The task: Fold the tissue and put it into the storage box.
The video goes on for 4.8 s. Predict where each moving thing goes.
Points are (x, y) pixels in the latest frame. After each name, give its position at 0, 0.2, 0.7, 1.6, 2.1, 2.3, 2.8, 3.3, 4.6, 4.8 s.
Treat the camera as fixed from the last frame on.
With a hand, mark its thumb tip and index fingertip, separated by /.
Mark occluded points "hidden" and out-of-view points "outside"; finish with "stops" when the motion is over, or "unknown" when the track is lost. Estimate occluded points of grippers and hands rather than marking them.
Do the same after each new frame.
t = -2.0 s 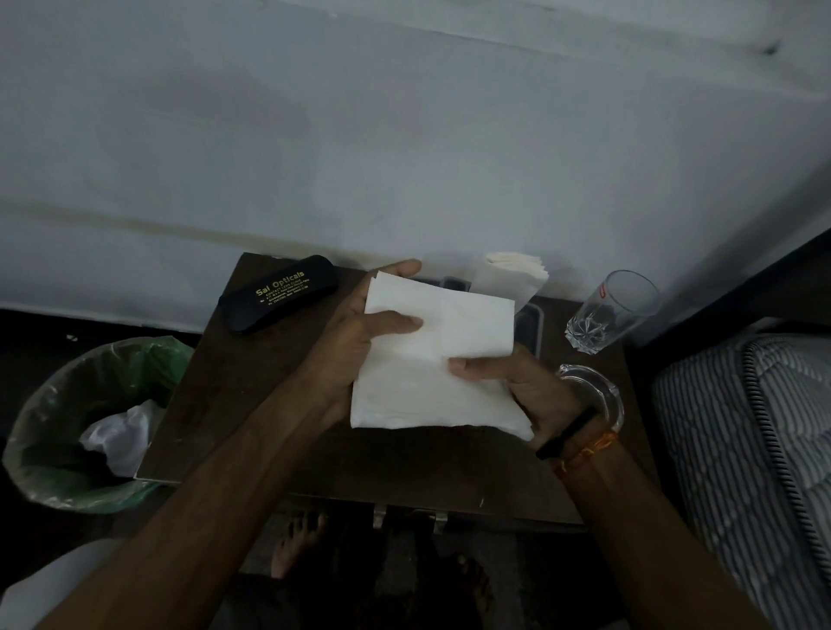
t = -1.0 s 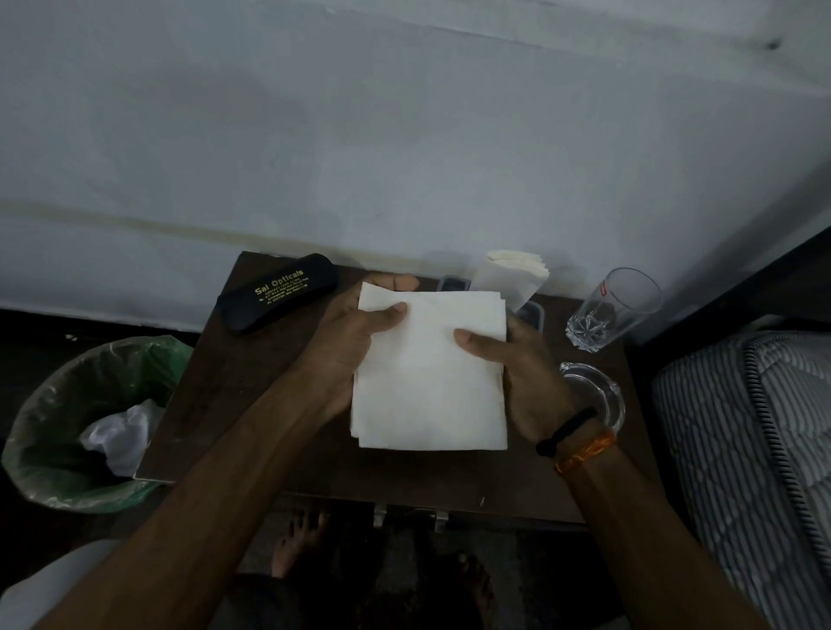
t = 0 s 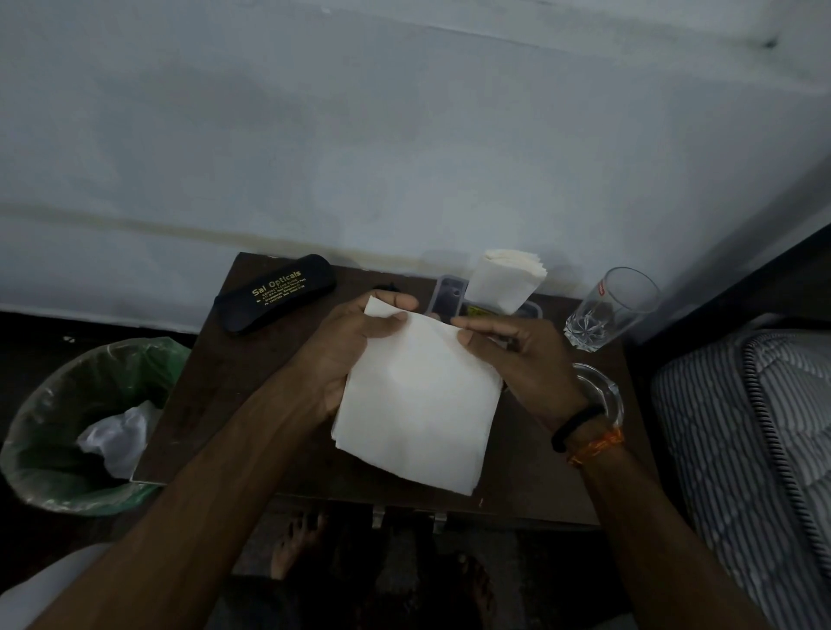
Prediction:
stack of white tissues: (418, 395) (418, 391) (426, 360) (453, 345) (461, 345) (459, 341) (456, 347) (451, 362) (423, 368) (427, 372)
left hand: (404, 320)/(417, 305) (400, 315)/(414, 303) (395, 296)/(403, 285) (414, 344)/(421, 318) (396, 338)/(424, 329) (391, 329)/(412, 327) (385, 330)/(413, 337) (428, 326)/(435, 318) (411, 388)/(409, 342) (411, 396)/(412, 353)
right hand: (464, 335)/(457, 315) (469, 332)/(466, 307) (438, 371)/(432, 331) (467, 351)/(456, 321) (495, 333)/(494, 338) (495, 330)/(498, 335) (489, 329)/(469, 322) (490, 343)/(478, 319) (420, 395)/(418, 345) (422, 417)/(425, 358)

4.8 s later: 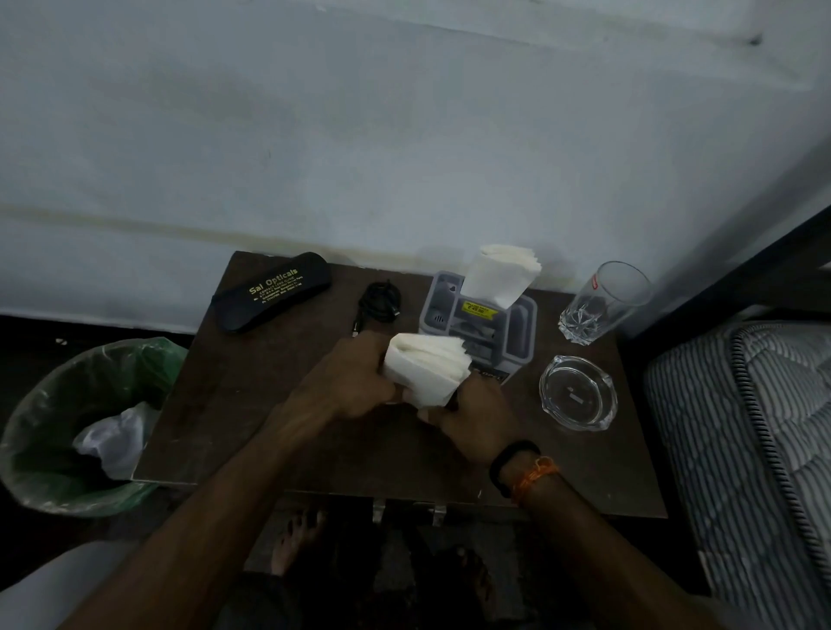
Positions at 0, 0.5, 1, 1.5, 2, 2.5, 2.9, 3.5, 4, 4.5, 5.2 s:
stack of white tissues: (425, 366) (426, 355) (470, 275) (498, 273) (504, 285) (502, 289) (501, 291) (499, 286) (493, 293) stops
left hand: (409, 390)/(409, 348) (414, 381)/(410, 335) (454, 312)/(455, 276) (466, 299)/(451, 300) (469, 301)/(464, 297) (465, 307)/(461, 305) (459, 314)/(459, 306) (474, 301)/(471, 279) (468, 308)/(470, 277) (474, 304)/(464, 285) (435, 294)/(431, 266)
right hand: (421, 411)/(422, 352) (422, 398)/(425, 348) (466, 326)/(469, 299) (498, 315)/(501, 301) (498, 320)/(505, 309) (493, 326)/(505, 292) (505, 308)/(514, 299) (508, 291)/(510, 278) (500, 309)/(506, 291) (499, 311)/(505, 297) (530, 316)/(534, 302)

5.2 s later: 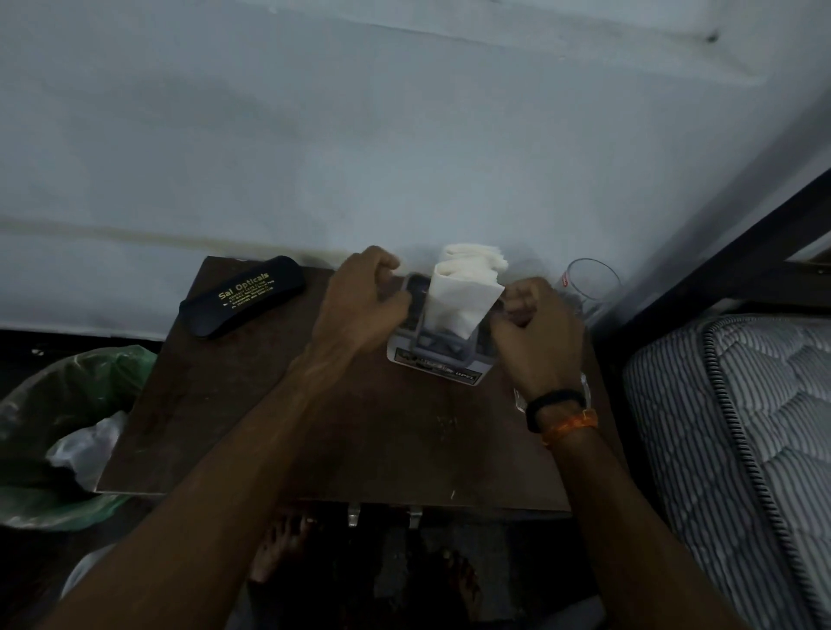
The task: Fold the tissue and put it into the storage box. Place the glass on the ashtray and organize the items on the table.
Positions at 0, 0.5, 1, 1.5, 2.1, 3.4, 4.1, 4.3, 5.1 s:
stack of white tissues: (462, 299) (462, 299) (443, 267) (452, 267) stops
grey plastic storage box: (444, 334) (445, 328) (432, 301) stops
clear drinking glass: (586, 290) (586, 290) (586, 290) (586, 290) (586, 290) (604, 293) (583, 366) (579, 367) (576, 368)
left hand: (402, 294)/(399, 266) (395, 315)/(390, 323) (386, 300)/(381, 303) (389, 295)/(379, 303) (417, 407)/(413, 373) (420, 402)/(415, 355) stops
right hand: (496, 314)/(501, 300) (474, 346)/(499, 361) (465, 315)/(474, 315) (483, 305)/(496, 310) (558, 332)/(554, 332) (575, 282)/(631, 274) (547, 361)/(602, 346) (542, 361)/(599, 346) (516, 408)/(565, 380)

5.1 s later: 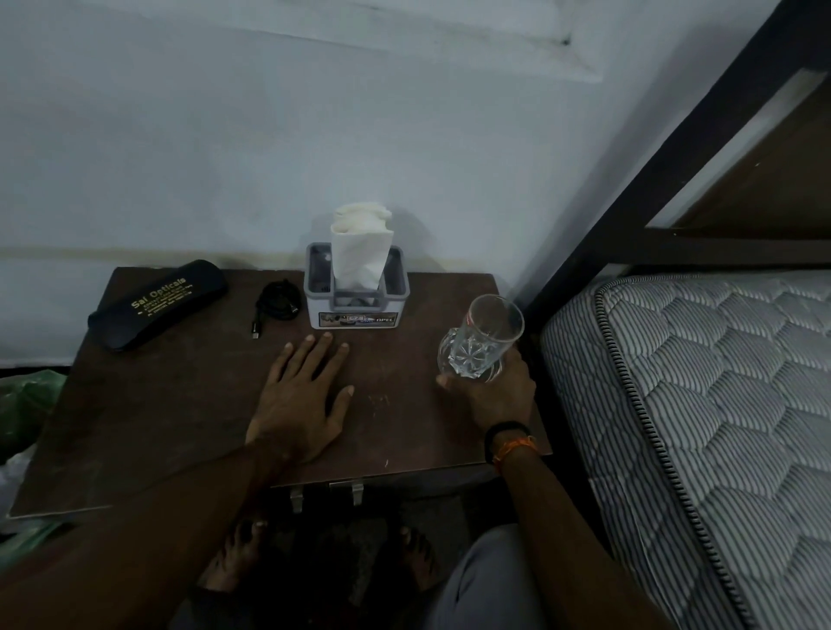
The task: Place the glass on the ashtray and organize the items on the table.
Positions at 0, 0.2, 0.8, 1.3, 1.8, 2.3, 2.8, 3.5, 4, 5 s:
grey plastic storage box: (356, 288) (356, 288) (356, 288) (356, 288) (356, 288) (356, 288) (358, 286) (376, 285) stops
clear drinking glass: (484, 335) (484, 325) (473, 278) stops
clear glass ashtray: (469, 357) (469, 347) (460, 300) stops
left hand: (350, 386)/(342, 343) (350, 386)/(342, 343) (350, 384)/(344, 341) (351, 384)/(343, 340) (352, 383)/(343, 340) (339, 376)/(313, 338) (338, 349)/(312, 301) (341, 348)/(330, 317) (257, 346)/(242, 317) (220, 315)/(223, 297)
right hand: (436, 377)/(479, 348) (434, 364)/(480, 336) (430, 318)/(468, 292) (424, 310)/(467, 286) (443, 322)/(487, 308) (385, 347)/(410, 321) (369, 346)/(386, 304) (391, 341)/(404, 332) (270, 355)/(265, 302) (270, 343)/(274, 302)

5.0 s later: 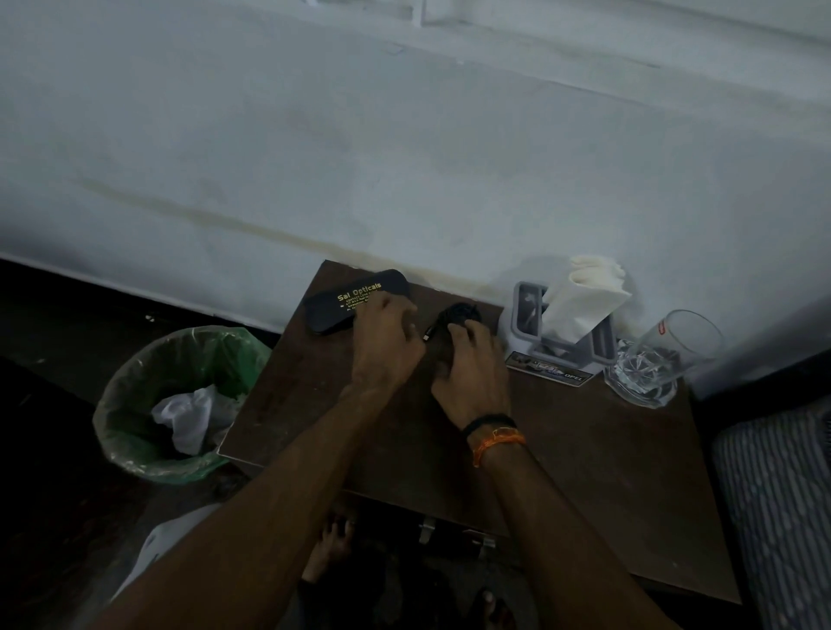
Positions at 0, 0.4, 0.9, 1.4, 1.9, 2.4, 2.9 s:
black spectacle case: (357, 299) (357, 294) (360, 301) (372, 301) (373, 301) (370, 300) (377, 302)
left hand: (408, 327)/(413, 311) (363, 319)/(357, 271) (349, 323)/(372, 277) (359, 323)/(385, 278) (374, 328)/(391, 275) (413, 345)/(426, 331) (374, 332)/(366, 285)
right hand: (442, 366)/(453, 327) (423, 369)/(423, 338) (423, 371)/(422, 351) (427, 370)/(425, 352) (445, 359)/(439, 356) (451, 373)/(447, 375) (487, 406)/(483, 412)

